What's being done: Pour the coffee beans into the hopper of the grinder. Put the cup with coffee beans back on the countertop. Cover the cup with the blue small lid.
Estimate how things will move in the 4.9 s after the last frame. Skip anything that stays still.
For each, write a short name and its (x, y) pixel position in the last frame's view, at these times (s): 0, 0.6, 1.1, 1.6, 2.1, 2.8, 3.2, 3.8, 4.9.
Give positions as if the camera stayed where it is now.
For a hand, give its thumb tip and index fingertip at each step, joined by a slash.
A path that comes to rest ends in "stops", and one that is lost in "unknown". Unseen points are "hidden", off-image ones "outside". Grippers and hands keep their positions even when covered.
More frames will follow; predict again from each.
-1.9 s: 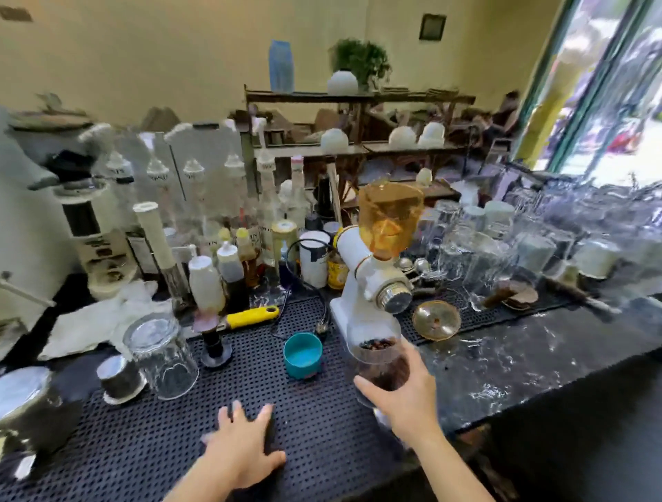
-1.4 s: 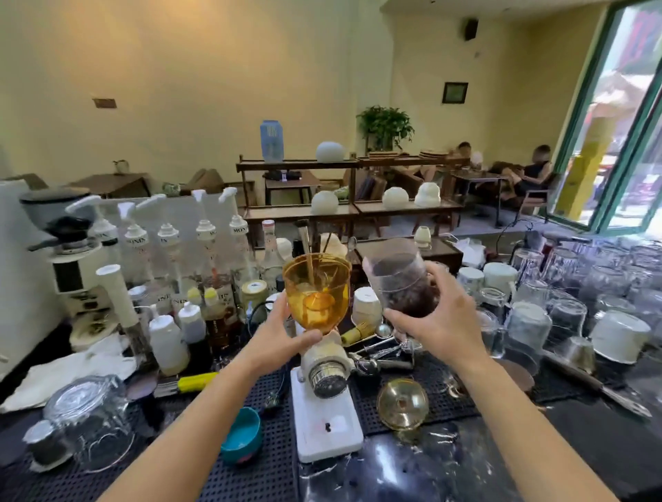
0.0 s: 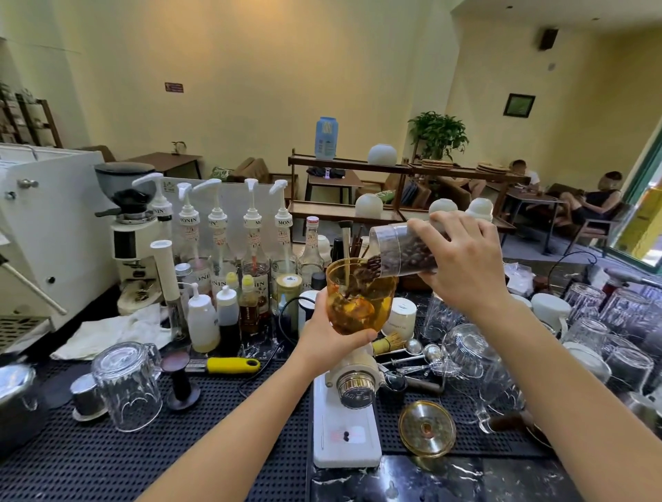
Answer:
clear plastic cup of coffee beans: (405, 248) (405, 249) (415, 259) (380, 360) (257, 328) stops
small blue lid: (262, 425) (262, 425) (262, 425) (262, 425) (262, 425) (262, 425) (262, 425) (209, 387) (250, 297)
left hand: (377, 332)/(341, 284) (375, 334)/(343, 288) (375, 333)/(343, 288) (276, 427)/(269, 368) (201, 474)/(217, 415) (206, 466)/(217, 411) (219, 458)/(221, 408) (214, 415)/(203, 366) (248, 308)/(272, 284)
right hand: (420, 268)/(418, 222) (418, 265)/(417, 220) (409, 290)/(435, 239) (358, 390)/(387, 339) (234, 335)/(273, 322) (237, 326)/(266, 318) (249, 345)/(270, 336) (235, 456)/(262, 414) (238, 353)/(263, 335)

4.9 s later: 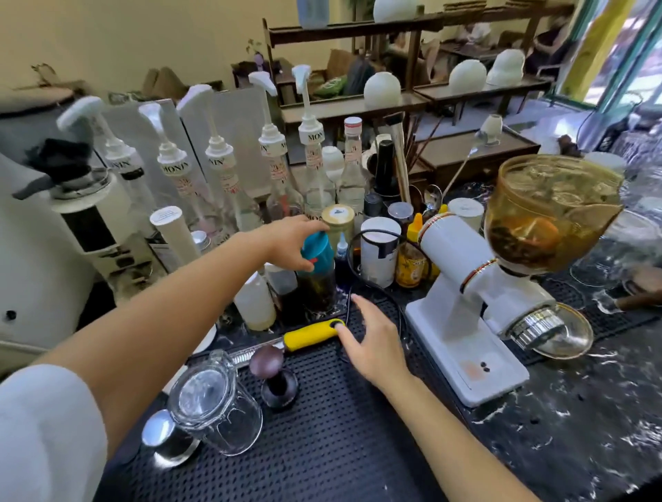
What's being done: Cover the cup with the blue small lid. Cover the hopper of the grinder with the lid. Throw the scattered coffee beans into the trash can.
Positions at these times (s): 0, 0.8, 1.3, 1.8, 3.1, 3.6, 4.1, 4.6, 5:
small blue lid: (317, 253) (335, 247) (335, 258) stops
round amber hopper lid: (564, 332) (564, 332) (564, 332) (560, 331) (555, 180) stops
left hand: (313, 266)/(327, 226) (352, 252)/(344, 215) (381, 248)/(369, 199) (598, 264)/(489, 200) (577, 259)/(474, 210) (577, 261)/(488, 206) (485, 333)/(469, 316) (534, 430)/(532, 417) (525, 421)/(523, 405)
right hand: (336, 325)/(350, 293) (305, 291)/(331, 264) (340, 320)/(343, 306) (601, 347)/(596, 345) (609, 207)/(597, 199) (588, 153)/(565, 157) outside (583, 395)/(581, 402) (590, 399)/(596, 399)

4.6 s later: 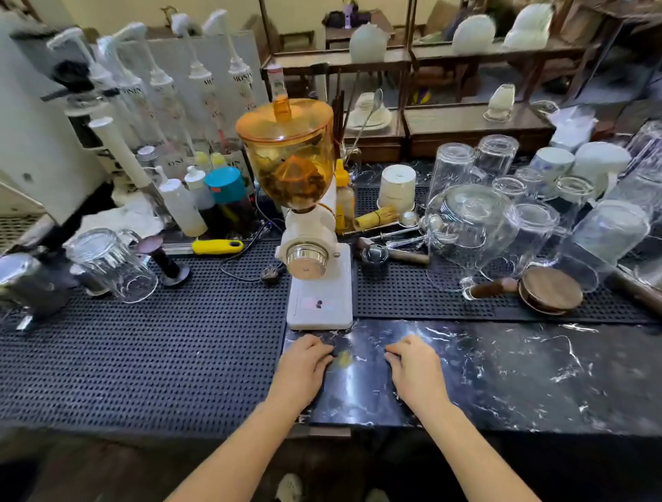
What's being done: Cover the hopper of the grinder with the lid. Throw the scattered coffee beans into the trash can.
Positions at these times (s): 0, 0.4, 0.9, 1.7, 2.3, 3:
left hand: (327, 360)/(330, 350) (321, 350)/(326, 338) (298, 298)/(303, 280) (304, 285)/(299, 297) (318, 302)/(318, 296) outside
right hand: (388, 352)/(389, 359) (381, 352)/(376, 348) (331, 343)/(329, 347) (360, 343)/(359, 349) (382, 341)/(388, 371) outside

